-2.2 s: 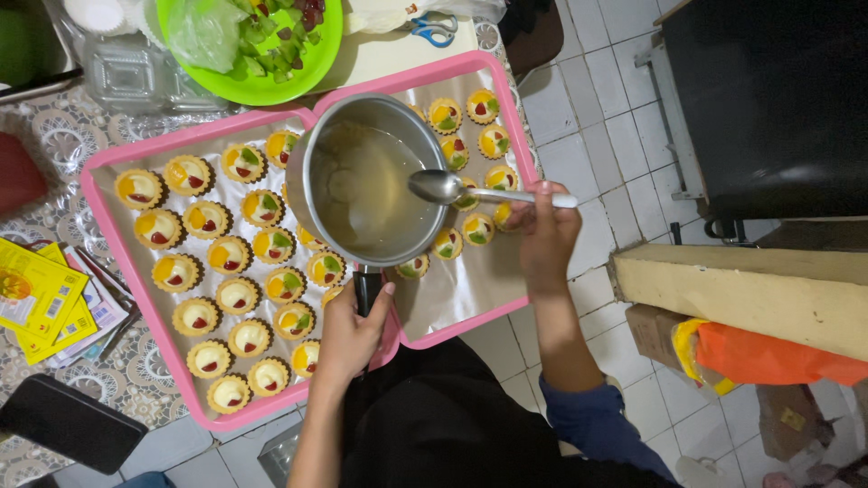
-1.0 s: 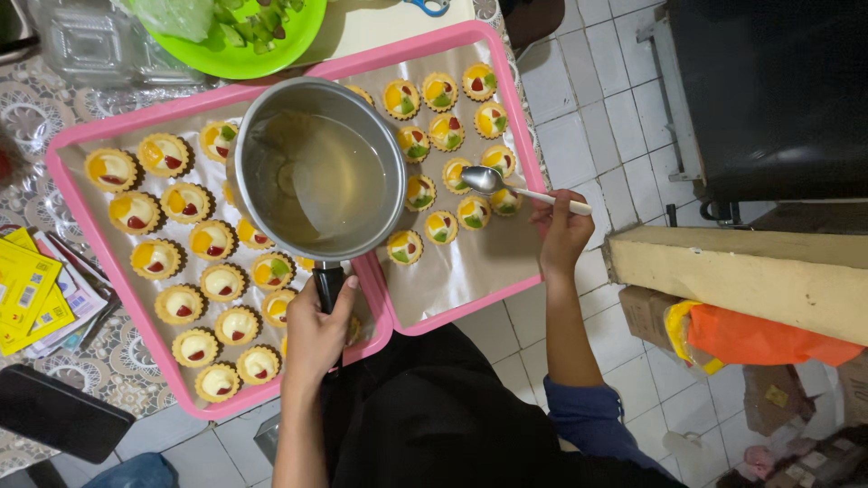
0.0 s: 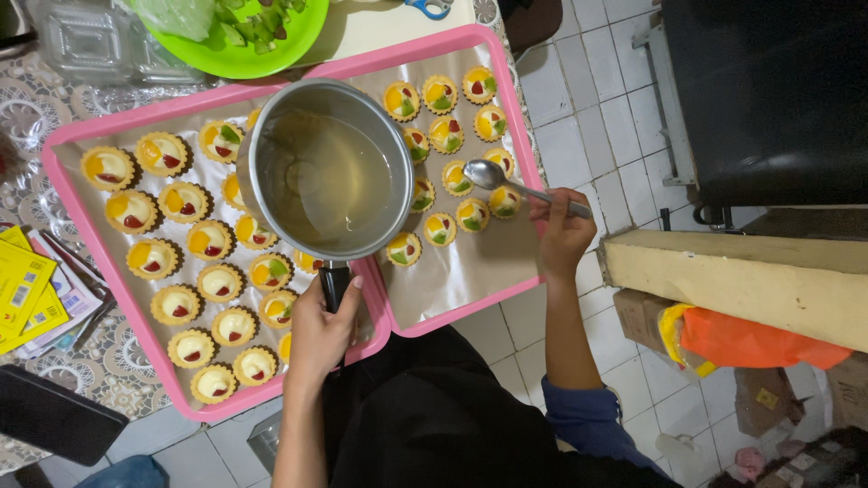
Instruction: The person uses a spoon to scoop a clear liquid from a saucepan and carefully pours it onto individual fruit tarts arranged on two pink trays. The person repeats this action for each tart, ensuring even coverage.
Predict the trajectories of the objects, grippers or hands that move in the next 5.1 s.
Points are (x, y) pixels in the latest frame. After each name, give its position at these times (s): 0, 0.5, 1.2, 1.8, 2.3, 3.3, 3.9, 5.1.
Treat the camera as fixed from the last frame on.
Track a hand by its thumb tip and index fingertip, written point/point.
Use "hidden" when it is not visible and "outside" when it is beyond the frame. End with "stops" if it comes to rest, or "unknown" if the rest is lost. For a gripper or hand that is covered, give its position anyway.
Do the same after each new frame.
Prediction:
metal saucepan with black handle: (330, 171) (357, 175) (390, 199) (396, 200) (392, 195) (337, 197) (342, 199) (381, 204)
metal spoon: (523, 190) (529, 168) (445, 236) (472, 224) (491, 223) (532, 233) (536, 232) (492, 221)
left hand: (356, 277)/(351, 299) (372, 282)/(366, 305) (396, 303)/(387, 325) (402, 304)/(392, 326) (402, 303)/(392, 323) (362, 307)/(360, 327) (366, 308)/(362, 328) (395, 308)/(385, 331)
right hand: (562, 190)/(551, 194) (600, 174)/(577, 175) (493, 232)/(479, 233) (527, 220)/(511, 223) (550, 221)/(534, 224) (575, 237)/(564, 238) (579, 238)/(567, 239) (556, 220)/(535, 223)

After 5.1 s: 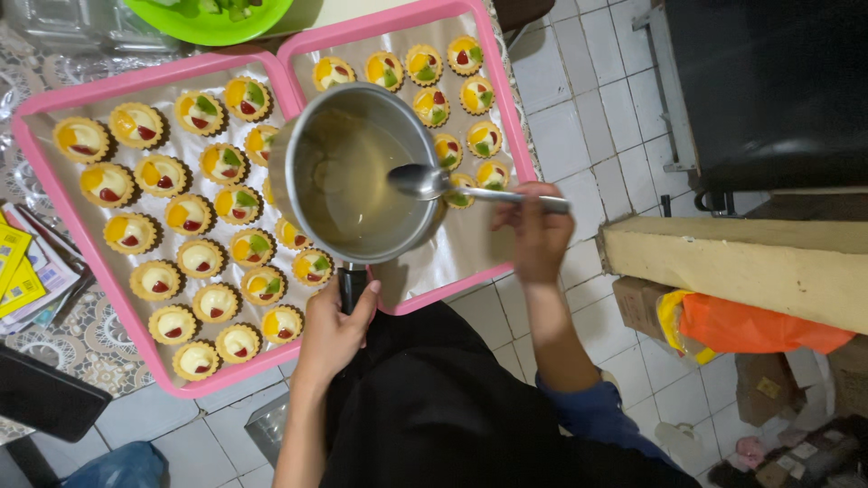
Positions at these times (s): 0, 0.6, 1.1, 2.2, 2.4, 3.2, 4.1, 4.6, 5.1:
metal saucepan with black handle: (361, 175) (357, 180) (308, 175) (300, 179) (309, 179) (339, 177) (262, 166) (250, 170) (253, 172)
metal spoon: (475, 192) (451, 200) (498, 212) (499, 213) (511, 197) (425, 197) (468, 177) (467, 180) (476, 176)
left hand: (375, 282)/(365, 305) (369, 287)/(358, 311) (334, 287)/(329, 309) (330, 287)/(326, 312) (336, 289)/(329, 312) (358, 284)/(350, 308) (306, 277)/(303, 302) (297, 281)/(296, 304) (298, 279)/(300, 304)
right hand: (539, 190)/(519, 194) (508, 184)/(491, 191) (546, 208)/(533, 213) (538, 211)/(527, 215) (572, 199)/(553, 201) (478, 182)/(462, 189) (514, 174)/(500, 178) (512, 174)/(498, 178) (525, 173)/(512, 175)

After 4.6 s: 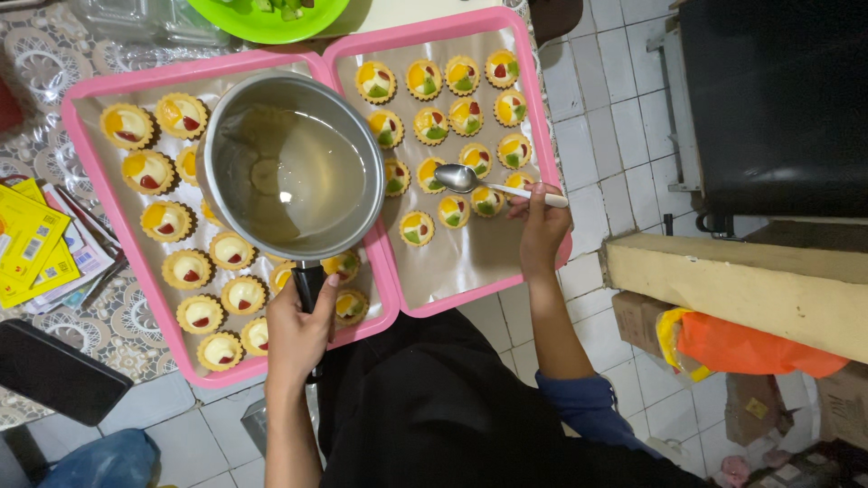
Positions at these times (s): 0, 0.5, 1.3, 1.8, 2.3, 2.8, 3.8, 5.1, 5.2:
metal saucepan with black handle: (294, 167) (298, 168) (288, 168) (288, 171) (295, 170) (305, 165) (350, 146) (290, 125) (277, 132)
metal spoon: (498, 188) (505, 185) (502, 146) (498, 134) (492, 128) (504, 122) (455, 143) (490, 99) (490, 99)
left hand: (331, 278)/(329, 301) (334, 276)/(333, 301) (328, 279)/(328, 302) (326, 279)/(326, 302) (328, 278)/(326, 302) (332, 273)/(329, 297) (368, 254)/(360, 278) (327, 237)/(323, 265) (311, 244)/(309, 270)
right hand: (542, 186)/(528, 189) (554, 185)/(540, 187) (550, 149)/(537, 148) (540, 132)/(526, 133) (528, 131)/(516, 131) (559, 130)/(541, 126) (509, 131)/(492, 136) (541, 99)/(525, 100) (538, 99)/(522, 100)

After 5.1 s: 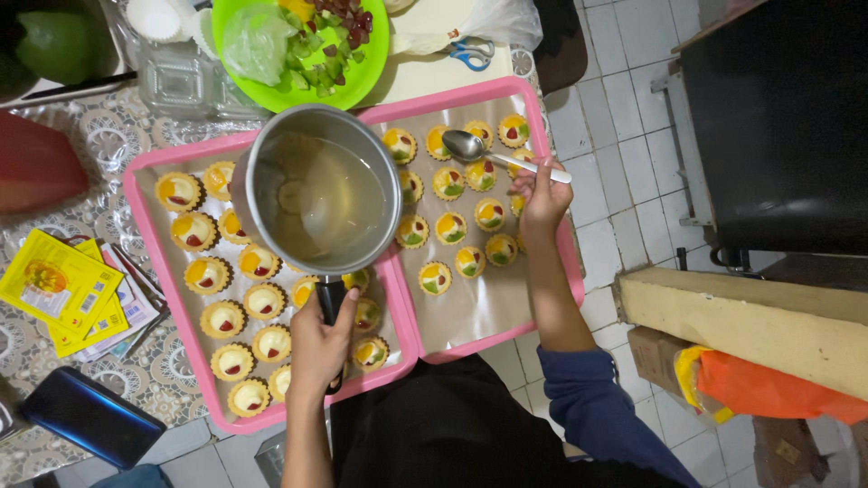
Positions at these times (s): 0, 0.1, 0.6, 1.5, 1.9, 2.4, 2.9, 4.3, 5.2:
metal saucepan with black handle: (323, 191) (310, 196) (297, 204) (308, 206) (309, 209) (310, 209) (319, 210) (341, 210) (266, 218)
metal spoon: (503, 159) (503, 158) (503, 154) (515, 151) (503, 142) (490, 139) (504, 152) (423, 219) (466, 154)
left hand: (353, 292)/(348, 318) (338, 297)/(335, 322) (338, 304)/(325, 331) (341, 308)/(339, 330) (341, 309)/(340, 331) (344, 310)/(343, 331) (346, 308)/(343, 330) (366, 308)/(361, 333) (309, 317)/(310, 339)
right hand: (551, 160)/(536, 159) (548, 158)/(533, 158) (543, 150)/(529, 155) (560, 150)/(547, 151) (533, 140)/(522, 141) (511, 141)/(503, 141) (562, 159)/(539, 156) (477, 205)/(459, 210) (509, 148)/(497, 150)

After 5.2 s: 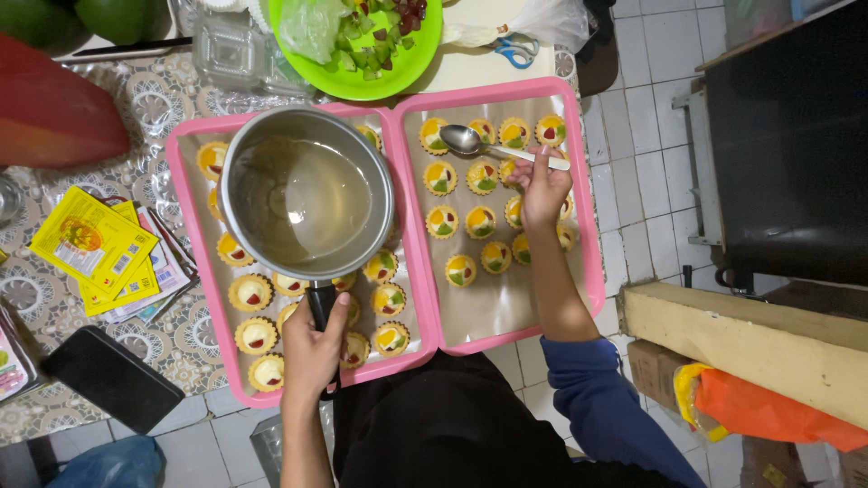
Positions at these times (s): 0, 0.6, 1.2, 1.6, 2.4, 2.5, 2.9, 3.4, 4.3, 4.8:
metal saucepan with black handle: (306, 195) (306, 199) (307, 200) (308, 198) (307, 200) (307, 200) (310, 200) (332, 200) (359, 200) (307, 211)
metal spoon: (502, 150) (501, 146) (514, 143) (504, 138) (508, 162) (508, 173) (503, 180) (508, 177) (477, 211) (503, 229)
left hand: (341, 297)/(339, 319) (341, 299)/(341, 323) (346, 301)/(345, 326) (348, 300)/(346, 324) (348, 300)/(348, 322) (348, 300)/(348, 323) (349, 301)/(347, 325) (363, 303)/(360, 327) (384, 302)/(377, 328) (349, 311)/(347, 335)
right hand: (547, 148)/(533, 149) (544, 141)/(529, 143) (561, 143)/(544, 143) (546, 134)/(531, 134) (556, 157)/(541, 159) (551, 165)/(538, 167) (535, 176)/(526, 178) (564, 181)/(545, 180) (533, 204)/(517, 204) (547, 224)/(534, 227)

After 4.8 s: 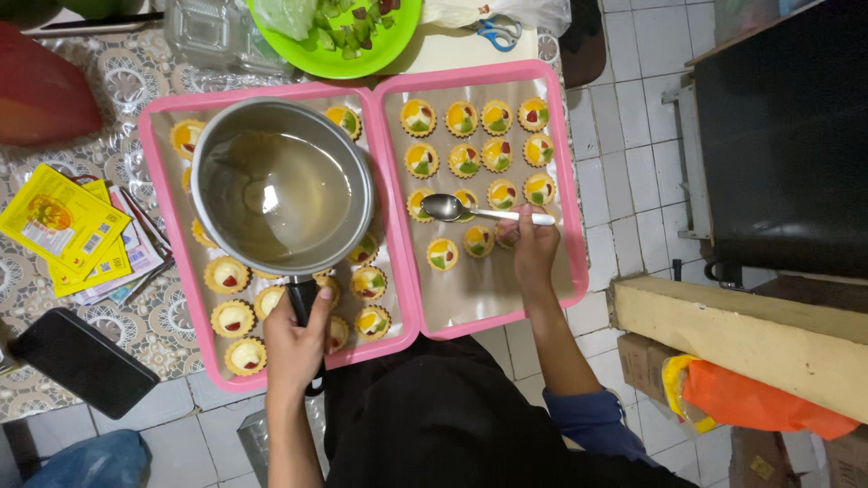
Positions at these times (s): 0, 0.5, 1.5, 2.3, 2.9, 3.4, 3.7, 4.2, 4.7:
metal saucepan with black handle: (282, 188) (287, 193) (285, 192) (297, 202) (307, 206) (348, 218) (372, 225) (380, 221) (338, 215)
metal spoon: (486, 213) (487, 211) (505, 234) (506, 258) (522, 254) (446, 234) (444, 235) (477, 220) (449, 219)
left hand: (325, 291)/(324, 315) (328, 294)/(328, 319) (329, 295)/(329, 317) (333, 303)/(334, 330) (340, 307)/(338, 335) (372, 321)/(366, 347) (393, 328)/(386, 352) (395, 326)/(389, 348) (349, 323)/(339, 348)
right hand: (528, 207)/(516, 211) (527, 204)/(515, 207) (549, 228)/(535, 231) (538, 252)/(529, 258) (569, 251)/(553, 256) (489, 233)/(471, 231) (490, 215)/(472, 219) (538, 208)/(518, 210) (511, 210)/(494, 211)

